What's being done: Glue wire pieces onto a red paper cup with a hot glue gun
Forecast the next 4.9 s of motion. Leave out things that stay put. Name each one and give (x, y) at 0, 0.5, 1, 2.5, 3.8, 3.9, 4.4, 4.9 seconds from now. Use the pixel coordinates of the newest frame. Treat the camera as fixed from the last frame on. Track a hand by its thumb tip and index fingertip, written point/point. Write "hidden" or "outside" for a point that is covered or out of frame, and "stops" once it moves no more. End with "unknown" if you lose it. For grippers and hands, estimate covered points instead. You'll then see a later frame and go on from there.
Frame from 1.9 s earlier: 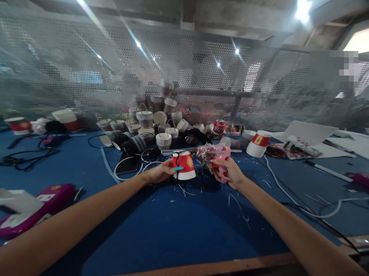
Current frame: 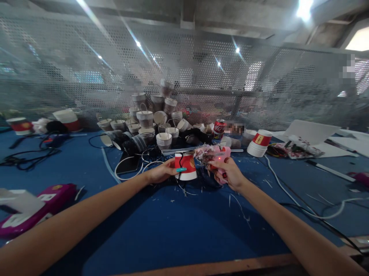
right hand: (210, 161)/(212, 169) (209, 162)/(213, 171) (210, 161)/(225, 172) (210, 163)/(215, 170) (212, 163)/(219, 169) (212, 162)/(218, 169) (211, 164)/(215, 167) (209, 164)/(212, 167)

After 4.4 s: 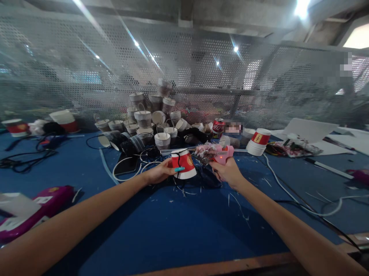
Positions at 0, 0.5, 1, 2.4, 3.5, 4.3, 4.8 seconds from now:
pink hot glue gun: (219, 154) (218, 155) (217, 156) (231, 159) (244, 170) stops
thin black wire: (179, 159) (180, 160) (183, 160) (184, 157) (196, 159) stops
left hand: (177, 173)/(184, 161) (179, 174)/(188, 162) (181, 174)/(187, 162) (180, 170)/(185, 157) (187, 174)/(189, 158) (184, 176)/(194, 168) (182, 175)/(194, 166)
right hand: (209, 163)/(214, 167) (208, 164)/(211, 167) (206, 164)/(208, 166) (233, 164)/(244, 154) (212, 160)/(207, 166) (209, 155)/(211, 164) (208, 154)/(209, 162)

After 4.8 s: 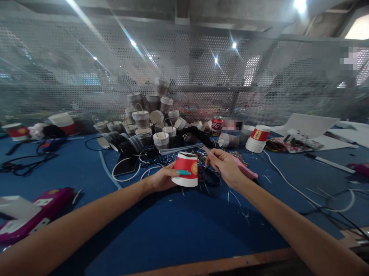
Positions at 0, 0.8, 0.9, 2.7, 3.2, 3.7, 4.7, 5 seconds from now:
red and white paper cup: (186, 169) (190, 175) (191, 175) (179, 159) (182, 162) stops
pink hot glue gun: (243, 168) (243, 168) (243, 168) hidden (216, 157) stops
thin black wire: (196, 156) (197, 157) (197, 157) (182, 152) (186, 155) stops
left hand: (180, 175)/(193, 164) (182, 180)/(194, 168) (182, 180)/(194, 167) (179, 165)/(184, 155) (180, 168)/(187, 157) stops

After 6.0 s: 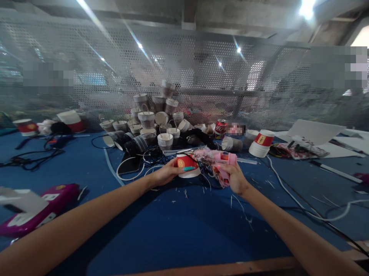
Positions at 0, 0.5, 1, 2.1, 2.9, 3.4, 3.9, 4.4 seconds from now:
pink hot glue gun: (221, 162) (221, 161) (223, 161) (245, 173) stops
right hand: (215, 164)/(215, 171) (215, 164)/(215, 171) (218, 163)/(217, 165) (222, 166)/(215, 153) (219, 171)/(214, 165) (218, 172)/(212, 164) (215, 175)/(210, 169) (217, 169)/(214, 164)

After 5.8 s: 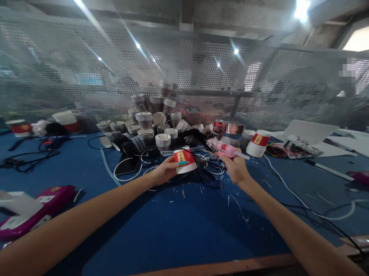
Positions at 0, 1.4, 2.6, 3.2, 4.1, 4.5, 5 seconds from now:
left hand: (182, 165)/(188, 156) (182, 170)/(190, 159) (185, 171)/(192, 163) (179, 170)/(188, 160) (181, 171)/(189, 160) stops

